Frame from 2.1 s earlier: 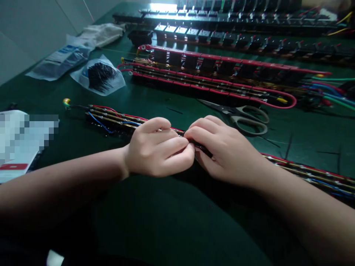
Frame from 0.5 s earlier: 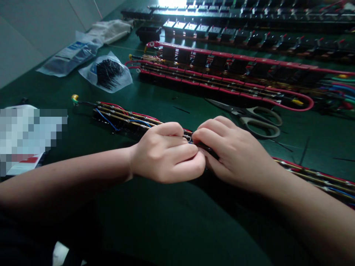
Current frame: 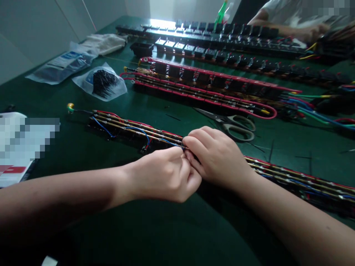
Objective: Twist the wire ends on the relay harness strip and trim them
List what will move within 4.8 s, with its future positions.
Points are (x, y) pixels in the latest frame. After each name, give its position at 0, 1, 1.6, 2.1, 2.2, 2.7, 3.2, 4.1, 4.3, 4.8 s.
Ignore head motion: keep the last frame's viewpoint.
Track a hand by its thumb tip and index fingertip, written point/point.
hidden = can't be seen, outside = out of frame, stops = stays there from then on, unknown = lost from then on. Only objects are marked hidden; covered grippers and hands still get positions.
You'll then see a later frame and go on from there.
left hand: (192, 165)/(187, 167) (181, 165)/(180, 166) (184, 168)/(182, 169) (189, 171)/(178, 164) (186, 147)/(174, 145) (167, 122)/(161, 124) (156, 107)/(154, 113) (115, 99)/(112, 92) (115, 100)/(112, 94) (129, 99)/(133, 97)
right hand: (186, 149)/(185, 147) (196, 148)/(204, 135) (188, 155)/(182, 137) (216, 158)/(204, 143) (240, 171)/(223, 160) (226, 196)/(219, 199) (222, 198)/(217, 192) (224, 197)/(218, 201) stops

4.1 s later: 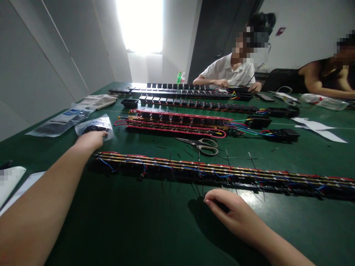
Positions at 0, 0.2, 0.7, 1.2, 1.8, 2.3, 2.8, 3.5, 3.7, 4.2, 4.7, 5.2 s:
black cable tie: hidden hidden hidden (131, 151) (130, 151) (132, 145) (140, 146) (146, 146) (147, 155) (147, 157) (148, 156) (148, 153)
left hand: (108, 140)/(106, 135) (108, 141)/(106, 136) (123, 139)/(125, 136) (123, 146)/(126, 143) (126, 147)/(124, 147) (131, 143)/(132, 139) (144, 141)/(142, 138) (147, 148)/(146, 146) (147, 155)/(146, 157) (147, 158)/(146, 159) (148, 156)/(146, 156) (149, 151)/(148, 148)
right hand: (208, 199)/(205, 205) (208, 200)/(205, 206) (209, 200)/(206, 208) (209, 203)/(206, 209) (210, 203)/(207, 209) (219, 197)/(213, 198) (149, 158)/(150, 155) (150, 153)/(148, 152) (148, 159)/(147, 158) (148, 161)/(147, 161) (145, 166)/(148, 168) (146, 163)/(148, 166)

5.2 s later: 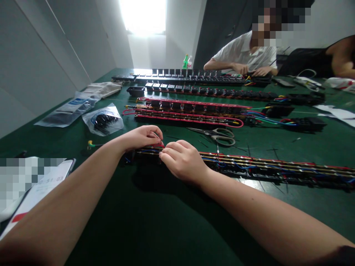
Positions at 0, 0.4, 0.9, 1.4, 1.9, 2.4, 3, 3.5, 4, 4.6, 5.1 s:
left hand: (164, 143)/(162, 140) (163, 145)/(163, 143) (163, 146)/(165, 146) (162, 145)/(165, 146) (163, 145)/(165, 146) (162, 145)/(165, 146) (164, 146)/(166, 146) (161, 146)/(164, 147) (161, 148)/(164, 149) (163, 150)/(162, 149) (163, 148)/(165, 148)
right hand: (162, 156)/(163, 158) (164, 149)/(166, 149) (168, 145)/(168, 147) stops

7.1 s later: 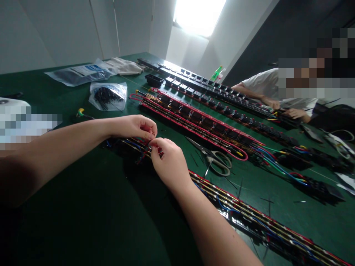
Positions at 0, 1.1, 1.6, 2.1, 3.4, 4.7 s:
left hand: (155, 139)/(152, 139) (152, 141)/(150, 139) (154, 140)/(152, 139) (140, 130)/(140, 128) (144, 143)/(145, 142) (135, 144)/(134, 146)
right hand: (155, 147)/(148, 147) (154, 148)/(146, 146) (153, 148)/(147, 148) (152, 148)/(146, 146) (148, 147)/(145, 147) (153, 142)/(156, 143)

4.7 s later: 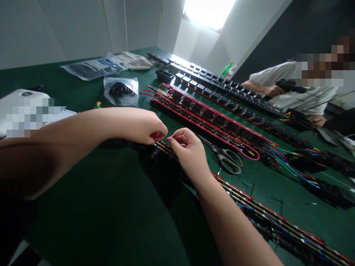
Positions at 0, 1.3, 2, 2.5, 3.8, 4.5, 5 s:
left hand: (152, 140)/(150, 142) (161, 144)/(154, 148) (161, 146)/(158, 149) (160, 146)/(157, 149) (159, 144)/(155, 146) (159, 145)/(158, 145) (155, 143)/(156, 145)
right hand: (170, 138)/(172, 139) (164, 142)/(161, 143) (168, 145)/(161, 143) (167, 144)/(162, 143) (166, 142)/(163, 143) (168, 142)/(165, 144) (172, 138)/(170, 141)

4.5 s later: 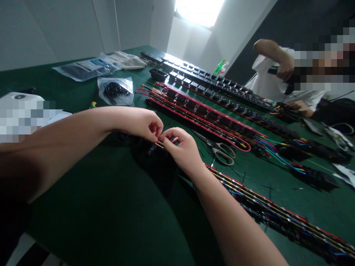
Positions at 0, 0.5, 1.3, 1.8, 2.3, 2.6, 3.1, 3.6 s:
black cable tie: (159, 139) (163, 135) (155, 142) (152, 147) (146, 148) stops
left hand: (155, 141)/(154, 141) (152, 139)/(153, 141) (153, 142)/(149, 146) unknown
right hand: (163, 137)/(160, 139) (167, 133)/(165, 136) (152, 142)/(152, 143) (155, 144)/(153, 142) (154, 144)/(155, 137) stops

